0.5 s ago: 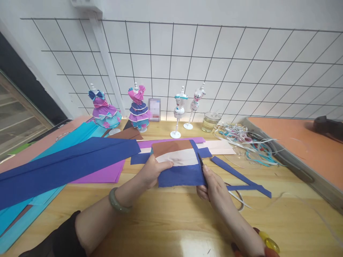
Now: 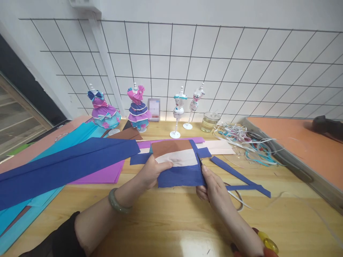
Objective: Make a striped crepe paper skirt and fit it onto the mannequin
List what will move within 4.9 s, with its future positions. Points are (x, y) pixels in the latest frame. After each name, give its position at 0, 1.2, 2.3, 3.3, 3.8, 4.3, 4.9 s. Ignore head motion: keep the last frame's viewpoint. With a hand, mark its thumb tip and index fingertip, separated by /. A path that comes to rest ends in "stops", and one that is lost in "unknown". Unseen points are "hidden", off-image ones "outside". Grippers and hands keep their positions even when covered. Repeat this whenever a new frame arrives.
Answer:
striped crepe paper sheet: (177, 158) (179, 162) (180, 163) (179, 167) stops
right hand: (202, 165)/(204, 181) (205, 165)/(203, 195) (202, 165)/(203, 186) (201, 165)/(198, 183) (201, 166)/(200, 188) (200, 165)/(190, 175) (199, 164)/(188, 170)

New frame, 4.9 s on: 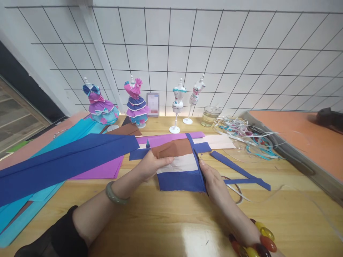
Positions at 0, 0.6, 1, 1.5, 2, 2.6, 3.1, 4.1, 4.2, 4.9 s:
striped crepe paper sheet: (178, 161) (177, 160) (175, 159) (174, 154) stops
left hand: (175, 159)/(176, 145) (174, 157)/(175, 142) (172, 157)/(175, 143) (165, 144)/(171, 139) (168, 146)/(173, 141) (166, 145)/(173, 138) (166, 145)/(172, 139) stops
right hand: (198, 159)/(187, 165) (201, 160)/(201, 184) (200, 160)/(201, 183) (199, 160)/(200, 180) stops

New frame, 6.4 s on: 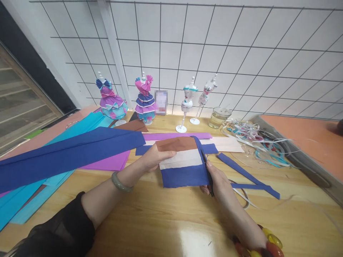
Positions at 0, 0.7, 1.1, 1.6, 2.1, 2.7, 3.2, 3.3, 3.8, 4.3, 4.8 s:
left hand: (178, 153)/(181, 140) (181, 158)/(182, 142) (181, 159)/(183, 144) (182, 160)/(184, 144) (182, 160)/(182, 142) (183, 160)/(183, 142) (183, 160)/(183, 141) (183, 160)/(184, 141) (183, 160)/(184, 143) (182, 162)/(184, 144) (179, 159)/(181, 143)
right hand: (207, 161)/(206, 187) (206, 160)/(199, 175) (206, 159)/(194, 161) (206, 159)/(194, 164) (206, 159)/(194, 164) (206, 159)/(195, 163) (207, 160)/(195, 164) (206, 159)/(195, 163) (207, 160)/(194, 161) (208, 159)/(194, 161) (209, 159)/(207, 185)

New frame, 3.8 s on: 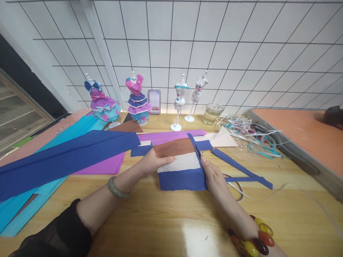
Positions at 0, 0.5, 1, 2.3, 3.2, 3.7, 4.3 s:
left hand: (176, 158)/(177, 141) (175, 160)/(177, 142) (172, 158)/(175, 141) (178, 164)/(179, 145) (178, 166)/(182, 147) (177, 166)/(181, 147) unknown
right hand: (200, 156)/(189, 158) (201, 156)/(189, 159) (202, 155)/(200, 181) (203, 156)/(189, 157) (202, 155)/(190, 157) (200, 155)/(194, 165) (199, 160)/(196, 172)

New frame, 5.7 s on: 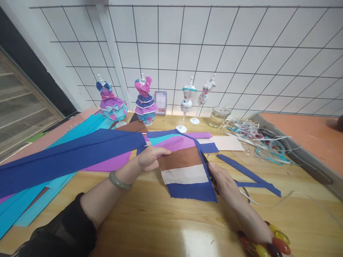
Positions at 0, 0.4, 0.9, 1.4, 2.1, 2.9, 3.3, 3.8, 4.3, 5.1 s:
striped crepe paper sheet: (181, 160) (183, 163) (185, 164) (185, 164) (186, 165) (186, 166) (186, 167) (186, 166) (187, 170) (190, 174)
left hand: (171, 152)/(177, 154) (174, 157)/(178, 158) (179, 159)/(184, 160) (179, 159)/(182, 159) (182, 161)/(186, 161) (183, 161)/(186, 158) (183, 162)/(188, 157) (182, 161)/(184, 162) (182, 166)/(185, 165) (185, 170)/(190, 166)
right hand: (208, 163)/(206, 178) (208, 161)/(200, 170) (209, 159)/(197, 163) (208, 159)/(196, 160) (208, 158)/(195, 158) (207, 158)/(194, 162) (207, 159)/(194, 161) (208, 158)/(195, 159) stops

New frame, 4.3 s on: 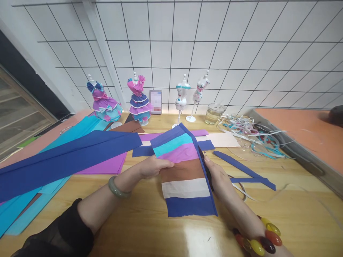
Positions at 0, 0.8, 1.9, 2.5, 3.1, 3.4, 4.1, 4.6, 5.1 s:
striped crepe paper sheet: (182, 169) (185, 173) (181, 171) (184, 173) (184, 173) (185, 174) (185, 174) (185, 175) (188, 180)
left hand: (177, 165)/(180, 164) (180, 169)/(185, 164) (174, 160)/(181, 150) (177, 153)/(176, 150) (177, 152)/(178, 150) (178, 153)/(178, 153) (177, 153)/(177, 152) (177, 153)/(176, 149) (180, 159)/(180, 154)
right hand: (204, 156)/(190, 157) (204, 156)/(192, 157) (203, 156)/(194, 165) (205, 155)/(200, 171) (206, 156)/(194, 160) (206, 155)/(192, 157) (203, 155)/(191, 160) (204, 155)/(191, 163) (206, 155)/(193, 164)

